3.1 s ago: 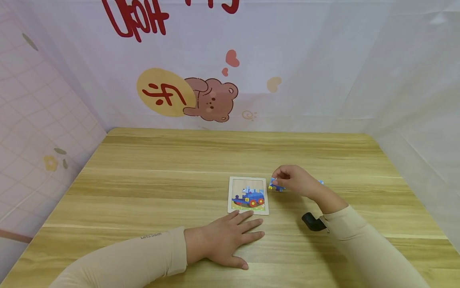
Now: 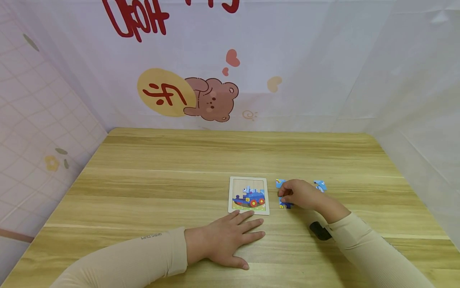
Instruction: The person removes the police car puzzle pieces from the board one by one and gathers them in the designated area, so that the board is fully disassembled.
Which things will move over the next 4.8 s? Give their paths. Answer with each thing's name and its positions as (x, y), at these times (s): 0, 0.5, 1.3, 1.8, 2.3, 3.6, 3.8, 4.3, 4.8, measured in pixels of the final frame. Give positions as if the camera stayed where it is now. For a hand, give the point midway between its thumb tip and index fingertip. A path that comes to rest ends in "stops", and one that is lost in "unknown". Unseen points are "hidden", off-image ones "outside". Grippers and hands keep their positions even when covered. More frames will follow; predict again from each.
blue puzzle piece with cartoon eye: (249, 194) (249, 194) (249, 194) (248, 194) (249, 194) (248, 192) (248, 191) (253, 186) (265, 180)
right hand: (282, 201) (278, 195) (256, 189) (250, 192) (250, 191) (250, 188) (250, 187) (255, 181) (268, 176)

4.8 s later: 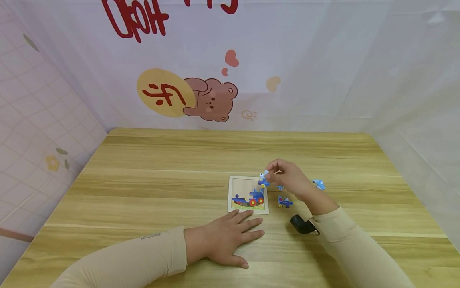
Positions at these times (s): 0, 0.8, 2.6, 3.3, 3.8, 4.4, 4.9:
blue puzzle piece with cartoon eye: (264, 180) (286, 184) (303, 203) stops
right hand: (267, 176) (290, 179) (304, 200) stops

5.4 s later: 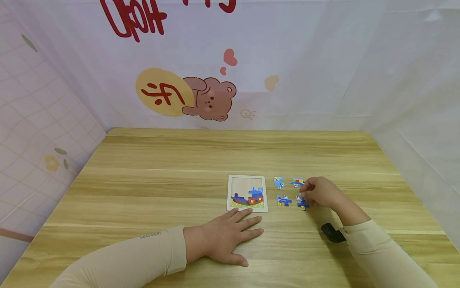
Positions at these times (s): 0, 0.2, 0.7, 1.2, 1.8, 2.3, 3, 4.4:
right hand: (303, 196) (297, 189) (276, 183) (263, 185) (257, 190) stops

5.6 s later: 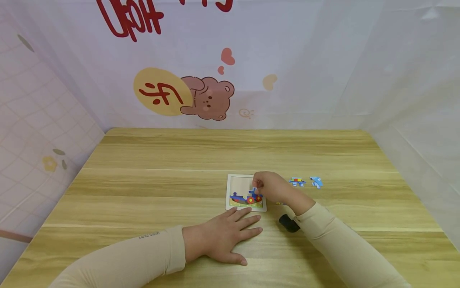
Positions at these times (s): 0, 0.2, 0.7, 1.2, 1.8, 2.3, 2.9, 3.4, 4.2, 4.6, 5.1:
blue puzzle piece with light blue top: (255, 192) (257, 190) (271, 185) (288, 182) (311, 188) (318, 196) (321, 200) stops
right hand: (256, 192) (257, 189) (272, 184) (290, 181) (310, 186) (318, 195) (322, 200) (320, 200) (321, 200) (321, 200) (309, 190)

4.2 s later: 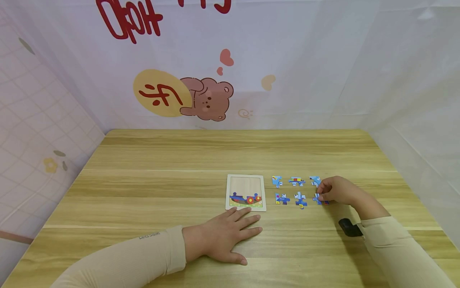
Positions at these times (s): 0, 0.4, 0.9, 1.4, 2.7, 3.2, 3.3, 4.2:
right hand: (320, 200) (320, 200) (309, 190) (283, 182) (239, 193) (236, 198) stops

